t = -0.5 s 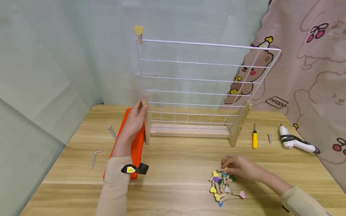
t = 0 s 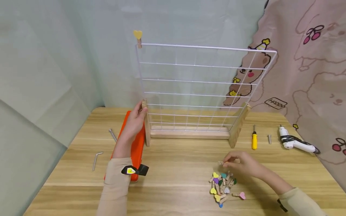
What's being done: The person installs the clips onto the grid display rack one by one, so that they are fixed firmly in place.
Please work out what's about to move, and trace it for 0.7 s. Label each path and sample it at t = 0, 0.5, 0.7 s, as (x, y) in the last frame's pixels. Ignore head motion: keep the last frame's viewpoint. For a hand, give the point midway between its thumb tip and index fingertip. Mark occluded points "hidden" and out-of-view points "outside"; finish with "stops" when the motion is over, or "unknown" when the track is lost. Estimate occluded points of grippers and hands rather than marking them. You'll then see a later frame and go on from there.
pale yellow heart clip: (223, 163) (202, 126) (186, 97)
right hand: (218, 165) (198, 127) (182, 97)

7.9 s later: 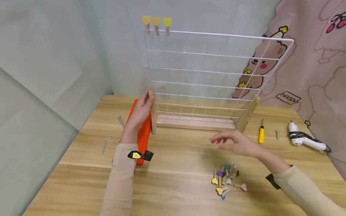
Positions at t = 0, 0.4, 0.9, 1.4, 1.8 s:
teal heart clip: (227, 168) (227, 168) (228, 168) (230, 158) (217, 104)
right hand: (208, 143) (221, 167) (220, 171) (222, 158) (211, 105)

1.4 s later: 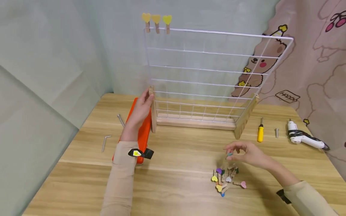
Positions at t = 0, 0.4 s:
teal heart clip: (229, 155) (217, 102)
right hand: (222, 156) (211, 103)

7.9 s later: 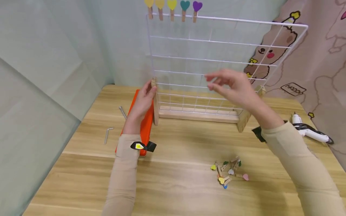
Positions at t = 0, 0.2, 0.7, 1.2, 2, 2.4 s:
bright yellow heart clip: (214, 167) (214, 167) (214, 167) (212, 168) (216, 165) (211, 150)
right hand: (201, 83) (206, 127) (210, 165) (204, 169) (208, 167) (203, 153)

